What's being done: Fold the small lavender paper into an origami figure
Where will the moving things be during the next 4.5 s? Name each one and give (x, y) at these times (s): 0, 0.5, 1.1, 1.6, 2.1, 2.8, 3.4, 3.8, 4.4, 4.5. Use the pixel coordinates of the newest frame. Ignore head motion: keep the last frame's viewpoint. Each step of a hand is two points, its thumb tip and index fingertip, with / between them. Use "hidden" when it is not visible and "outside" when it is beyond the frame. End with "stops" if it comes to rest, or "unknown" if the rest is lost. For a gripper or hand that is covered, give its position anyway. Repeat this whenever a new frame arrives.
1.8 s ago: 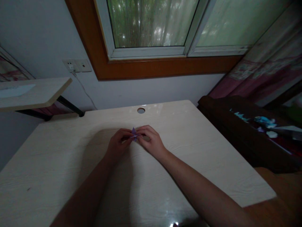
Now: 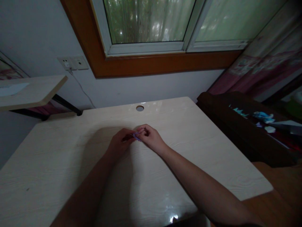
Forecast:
left hand: (135, 140)/(134, 134) (134, 139)/(132, 134) (132, 137)/(132, 135) (131, 134)/(132, 131) (135, 139)/(133, 133) (133, 138)/(133, 133) stops

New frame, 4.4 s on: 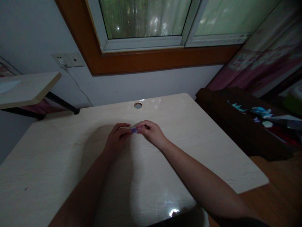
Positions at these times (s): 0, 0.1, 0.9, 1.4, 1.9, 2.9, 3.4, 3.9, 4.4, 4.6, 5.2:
right hand: (138, 129)/(137, 128) (137, 130)/(137, 128) (133, 135)/(134, 133) (133, 135)/(133, 133) (133, 134)/(134, 133) (133, 134)/(133, 134) (134, 133)/(134, 133) (134, 132)/(134, 133) (134, 131)/(133, 133) (133, 133)/(133, 133) (133, 134)/(134, 134)

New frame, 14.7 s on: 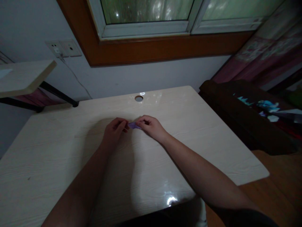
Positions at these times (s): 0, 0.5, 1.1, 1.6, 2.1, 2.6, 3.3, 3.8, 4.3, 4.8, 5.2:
left hand: (126, 123)/(128, 124) (133, 129)/(134, 130) (130, 127)/(130, 131) (132, 129)/(132, 131) (130, 124)/(130, 127) (131, 125)/(132, 128) (130, 124)/(131, 128) (132, 127)/(133, 129) (132, 129)/(132, 129) (131, 127)/(129, 127) (128, 122)/(125, 123)

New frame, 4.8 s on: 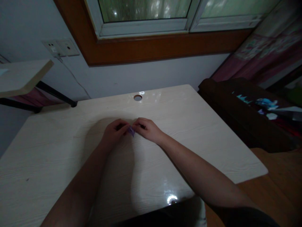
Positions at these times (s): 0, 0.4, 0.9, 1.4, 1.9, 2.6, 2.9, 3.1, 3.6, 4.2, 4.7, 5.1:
small lavender origami paper: (132, 130) (130, 123) (133, 126) (132, 124) (131, 124) (132, 125) (131, 123) (130, 122) (132, 125) (135, 126) (132, 124) (131, 123)
right hand: (133, 128)/(133, 129) (134, 127)/(134, 122) (136, 126)/(134, 125) (137, 125)/(134, 124) (136, 125)/(134, 125) (136, 125)/(133, 125) (136, 122)/(134, 121) (136, 123)/(134, 120) (135, 126)/(133, 124) (135, 127)/(133, 126) (136, 125)/(134, 124) (135, 124)/(135, 121)

